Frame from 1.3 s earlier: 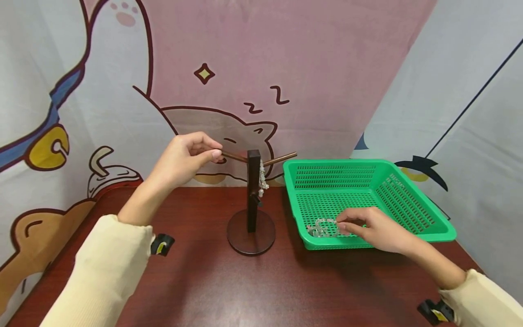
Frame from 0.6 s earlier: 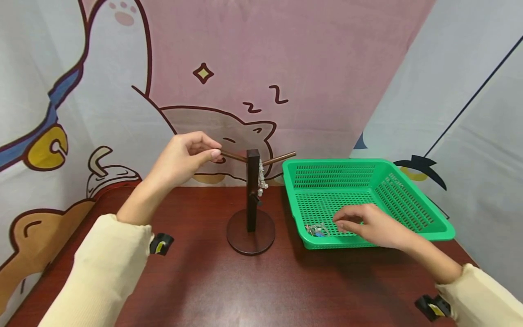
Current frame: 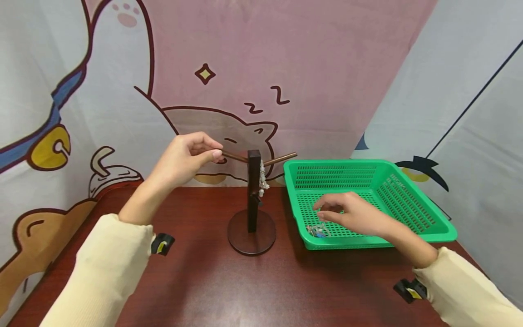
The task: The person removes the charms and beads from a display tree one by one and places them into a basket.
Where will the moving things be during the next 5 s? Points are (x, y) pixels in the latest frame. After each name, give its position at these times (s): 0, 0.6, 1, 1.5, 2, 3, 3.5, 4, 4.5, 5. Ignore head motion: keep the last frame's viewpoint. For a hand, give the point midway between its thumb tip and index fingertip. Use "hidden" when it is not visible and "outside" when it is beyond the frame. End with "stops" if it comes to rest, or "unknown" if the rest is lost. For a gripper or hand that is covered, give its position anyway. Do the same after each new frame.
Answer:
white bead bracelet: (263, 180) (263, 180) (263, 180) (263, 180) (262, 179) (264, 180) (268, 176) (274, 172) (284, 168) (296, 165)
right hand: (322, 216) (292, 204) (281, 197) (273, 189) (269, 189) (273, 187) (279, 184) (289, 180) (301, 175) (311, 171)

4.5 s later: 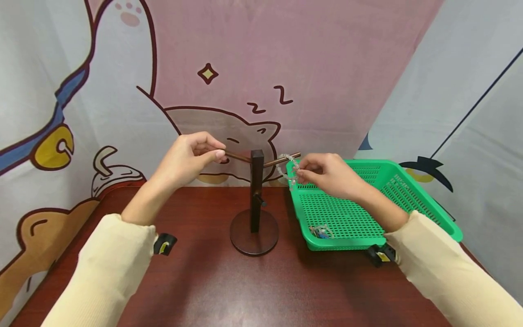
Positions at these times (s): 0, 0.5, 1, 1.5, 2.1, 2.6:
white bead bracelet: (288, 168) (300, 166) (309, 170) (327, 184) (357, 216) (363, 230)
right hand: (305, 175) (315, 172) (327, 172) (348, 185) (376, 216) (382, 231)

